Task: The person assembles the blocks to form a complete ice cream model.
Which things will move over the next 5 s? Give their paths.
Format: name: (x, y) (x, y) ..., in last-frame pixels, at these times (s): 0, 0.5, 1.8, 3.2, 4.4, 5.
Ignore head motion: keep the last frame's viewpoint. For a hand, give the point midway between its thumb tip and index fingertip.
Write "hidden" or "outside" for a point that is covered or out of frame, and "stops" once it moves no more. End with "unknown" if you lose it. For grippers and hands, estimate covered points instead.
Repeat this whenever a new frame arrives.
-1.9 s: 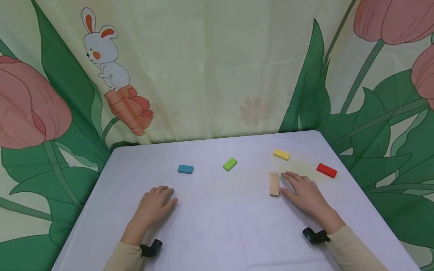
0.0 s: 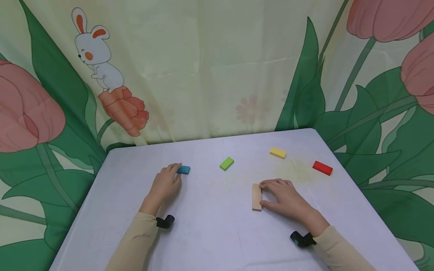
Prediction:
plain wooden block: (256, 197) (249, 200) (239, 204) stops
blue block: (183, 169) (184, 170) (199, 173) (224, 180) (234, 182) (233, 182)
left hand: (182, 170) (181, 172) (196, 180) (221, 188) (228, 188) (227, 186)
right hand: (262, 196) (255, 200) (243, 202) (242, 203) (243, 195) (244, 183)

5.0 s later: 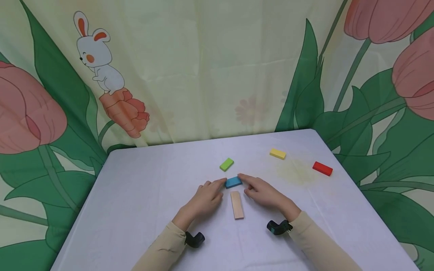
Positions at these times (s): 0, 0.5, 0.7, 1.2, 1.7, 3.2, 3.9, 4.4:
left hand: (227, 187) (228, 188) (228, 190) (228, 192) (228, 195) (238, 204) stops
right hand: (244, 183) (243, 186) (244, 186) (244, 189) (244, 189) (240, 184) (233, 162) (231, 158)

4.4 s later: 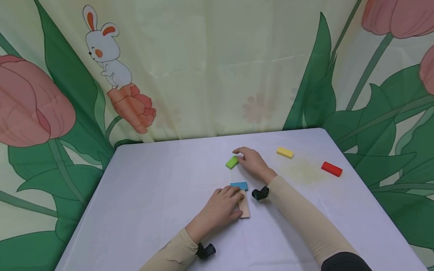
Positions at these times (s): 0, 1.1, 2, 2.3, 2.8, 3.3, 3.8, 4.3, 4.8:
green block: (232, 162) (233, 164) (236, 170) (236, 172) (237, 176) stops
left hand: (245, 206) (246, 206) (245, 205) (245, 205) (245, 206) (245, 206) (233, 183) (229, 175) (230, 176)
right hand: (238, 156) (238, 161) (242, 167) (244, 169) (245, 173) (245, 174) (249, 172) stops

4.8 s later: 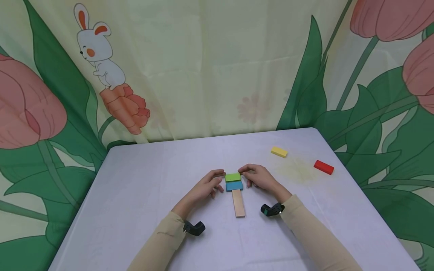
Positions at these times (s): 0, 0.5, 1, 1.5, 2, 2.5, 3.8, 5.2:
yellow block: (279, 151) (279, 151) (279, 151) (279, 151) (279, 151) (279, 151) (279, 151) (268, 155)
left hand: (225, 175) (226, 177) (228, 179) (239, 190) (242, 200) stops
right hand: (243, 173) (243, 174) (244, 173) (249, 171) (255, 169) (264, 165) (289, 153) (279, 156)

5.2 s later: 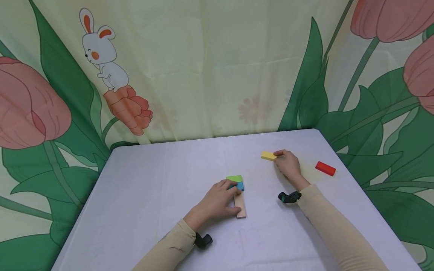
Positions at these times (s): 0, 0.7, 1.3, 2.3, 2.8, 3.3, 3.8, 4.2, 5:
yellow block: (269, 156) (258, 159) (250, 160) (237, 164) (233, 166) stops
left hand: (243, 202) (243, 202) (243, 202) (243, 202) (243, 202) (243, 202) (237, 181) (226, 168) (227, 169)
right hand: (280, 157) (268, 160) (261, 161) (247, 164) (243, 166) stops

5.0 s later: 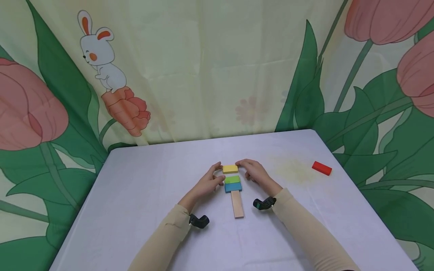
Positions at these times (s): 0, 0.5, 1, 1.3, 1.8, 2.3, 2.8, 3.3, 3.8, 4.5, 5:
left hand: (225, 169) (225, 170) (226, 172) (226, 173) (228, 175) (238, 187) (240, 196) stops
right hand: (241, 163) (241, 165) (242, 166) (242, 167) (242, 167) (242, 167) (242, 167) (243, 167) (254, 164) (287, 167) (312, 167)

